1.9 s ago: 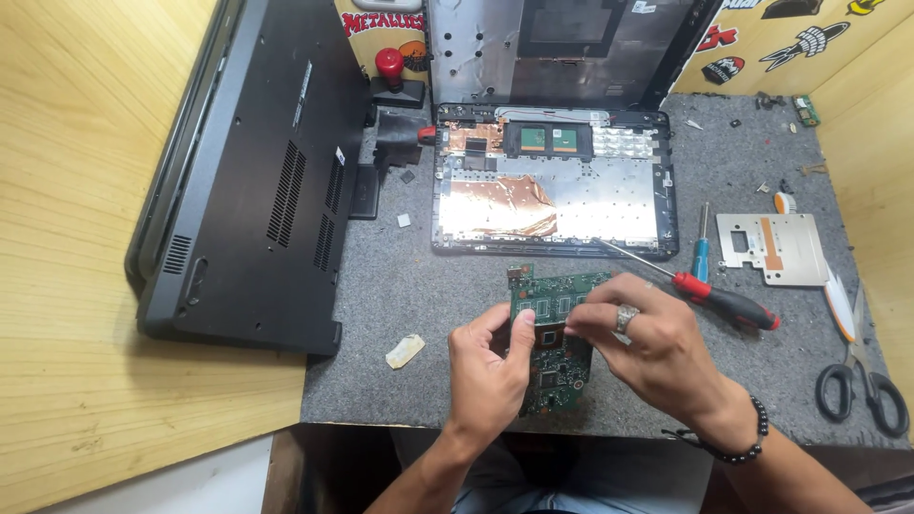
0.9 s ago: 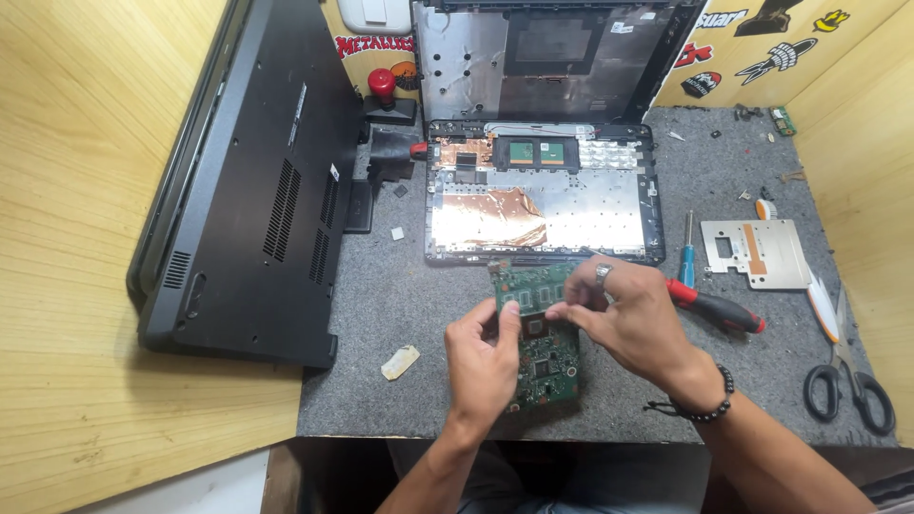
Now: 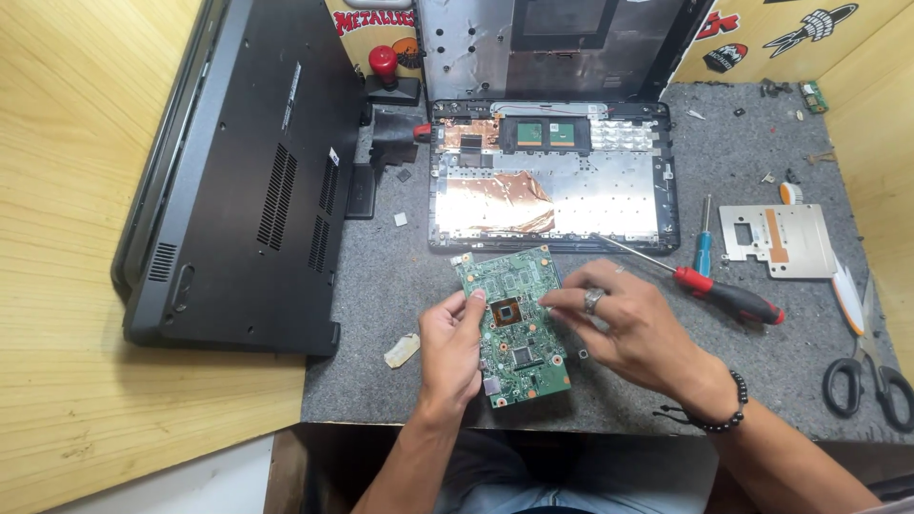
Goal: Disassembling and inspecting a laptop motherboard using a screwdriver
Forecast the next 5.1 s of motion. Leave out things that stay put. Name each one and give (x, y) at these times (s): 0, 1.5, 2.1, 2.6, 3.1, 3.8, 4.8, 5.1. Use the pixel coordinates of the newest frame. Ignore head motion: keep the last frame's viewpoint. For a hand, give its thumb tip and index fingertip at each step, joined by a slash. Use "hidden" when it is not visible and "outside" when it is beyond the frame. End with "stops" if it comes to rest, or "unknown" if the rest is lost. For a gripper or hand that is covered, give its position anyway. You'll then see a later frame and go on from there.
green laptop motherboard: (513, 324) (507, 329) (509, 323) (494, 318) (485, 324) (521, 351) (538, 352) (542, 349)
left hand: (479, 298)/(488, 291) (484, 303)/(473, 349) (477, 302)/(498, 322) (460, 295)/(472, 298) (449, 294)/(459, 316) (498, 313)/(490, 358) (510, 311)/(496, 362) (510, 309)/(494, 358)
right hand: (555, 308)/(541, 306) (503, 335)/(497, 338) (511, 315)/(507, 322) (585, 276)/(569, 273) (562, 363)/(568, 362) (511, 333)/(513, 329) (525, 324)/(527, 324) (519, 325)/(524, 325)

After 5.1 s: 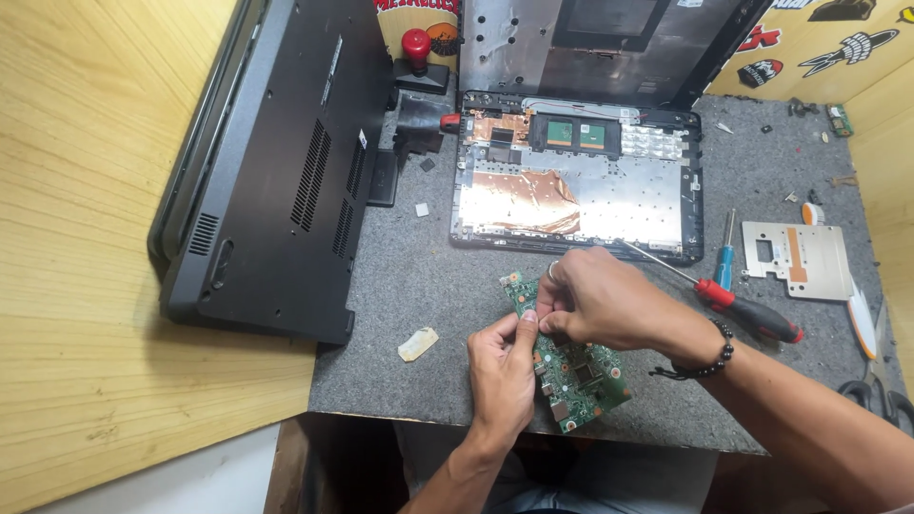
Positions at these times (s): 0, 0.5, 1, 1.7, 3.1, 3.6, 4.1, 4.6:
green laptop motherboard: (566, 353) (556, 337) (554, 339) (548, 339) (556, 333) (552, 328) (547, 320) (538, 316)
large screwdriver with red and black handle: (714, 293) (714, 293) (721, 296) (693, 344) (702, 343) (665, 348) (650, 317) (638, 321)
small blue screwdriver: (725, 256) (725, 256) (757, 268) (743, 269) stops
left hand: (534, 310)/(516, 358) (521, 308)/(519, 348) (519, 310)/(500, 355) (514, 311)/(495, 359) (523, 310)/(502, 359) (521, 305)/(505, 352) (519, 301)/(511, 346) (506, 303)/(502, 344)
right hand: (543, 326)/(548, 326) (610, 266)/(601, 260) (731, 317)/(716, 277) (761, 340)/(683, 320) (740, 356)/(699, 317) (723, 376)/(707, 365) (688, 343)/(706, 324) (681, 405)/(658, 312)

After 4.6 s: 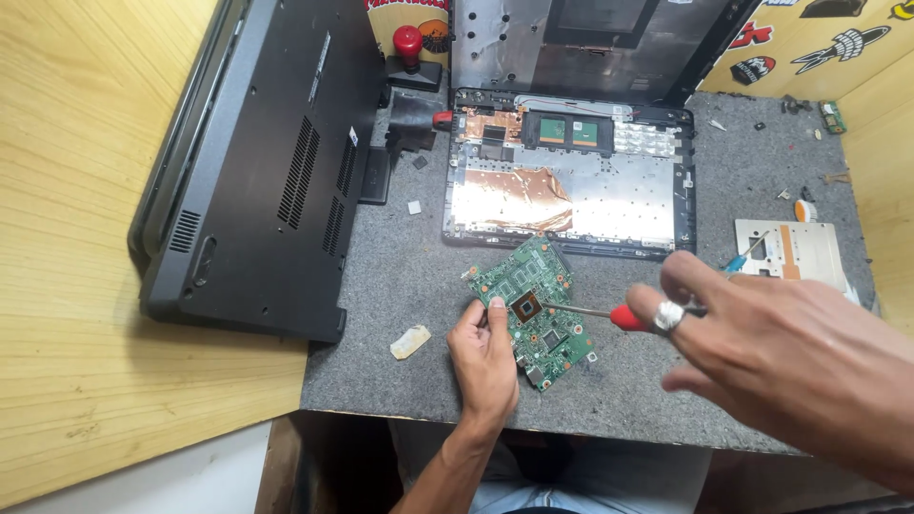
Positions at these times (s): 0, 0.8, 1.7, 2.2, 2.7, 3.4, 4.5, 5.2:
right hand: (671, 400)/(648, 307) (648, 340)/(707, 346) (658, 330)/(707, 336) (652, 334)/(700, 338) (650, 332)/(702, 343) (647, 334)/(701, 343) (684, 317)/(667, 296) (678, 314)/(677, 311)

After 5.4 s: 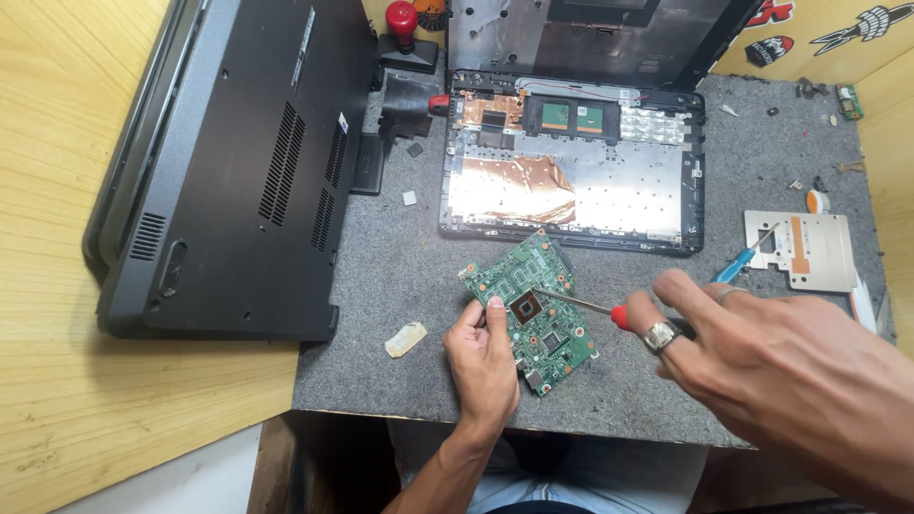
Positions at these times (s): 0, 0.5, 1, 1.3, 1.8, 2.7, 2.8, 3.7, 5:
green laptop motherboard: (531, 311) (529, 312) (525, 308) (519, 305) (511, 303) (455, 288) (447, 287) (532, 301) (540, 306)
large screwdriver with red and black handle: (626, 317) (620, 303) (661, 304) (650, 323) (629, 354) (614, 345) (639, 365) (551, 296) (529, 295)
left hand: (496, 299)/(493, 342) (494, 299)/(491, 341) (490, 297)/(493, 336) (483, 295)/(484, 332) (474, 288)/(471, 326) (409, 297)/(403, 276) (405, 290)/(384, 286) (497, 297)/(510, 298) (510, 297)/(530, 306)
right hand: (697, 347)/(647, 308) (687, 320)/(694, 319) (691, 302)/(727, 296) (693, 357)/(675, 321) (598, 368)/(605, 364) (596, 361)/(604, 362) (608, 385)/(634, 393) (534, 304)/(531, 305) (545, 301)/(560, 303)

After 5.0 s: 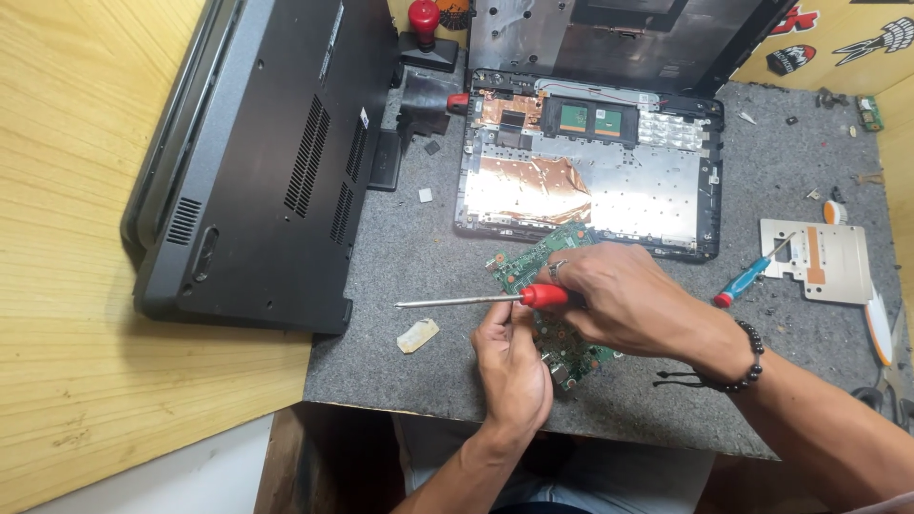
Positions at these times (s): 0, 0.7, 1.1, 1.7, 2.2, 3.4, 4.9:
green laptop motherboard: (554, 307) (562, 314) (569, 318) (544, 299) (544, 302) (551, 302) (553, 309)
large screwdriver with red and black handle: (543, 296) (536, 305) (536, 286) (646, 285) (636, 283) (590, 290) (601, 297)
left hand: (523, 297)/(543, 307) (540, 303)/(556, 310) (533, 297)/(551, 288) (502, 291)/(490, 282) (502, 292)/(494, 281) (510, 289)/(518, 275) (512, 295)/(527, 299)
right hand: (559, 303)/(574, 305) (568, 298)/(583, 310) (551, 294)/(579, 292) (696, 297)/(639, 264) (689, 286)/(641, 266) (697, 303)/(594, 290) (673, 321)/(688, 321)

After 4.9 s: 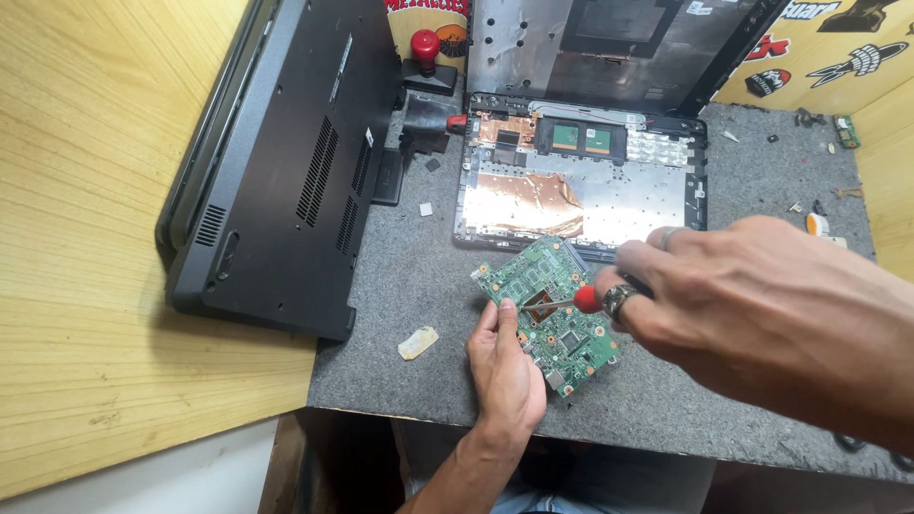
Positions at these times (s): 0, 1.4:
left hand: (507, 301)/(522, 305) (500, 304)/(508, 288)
right hand: (655, 319)/(671, 319) (638, 343)/(676, 352)

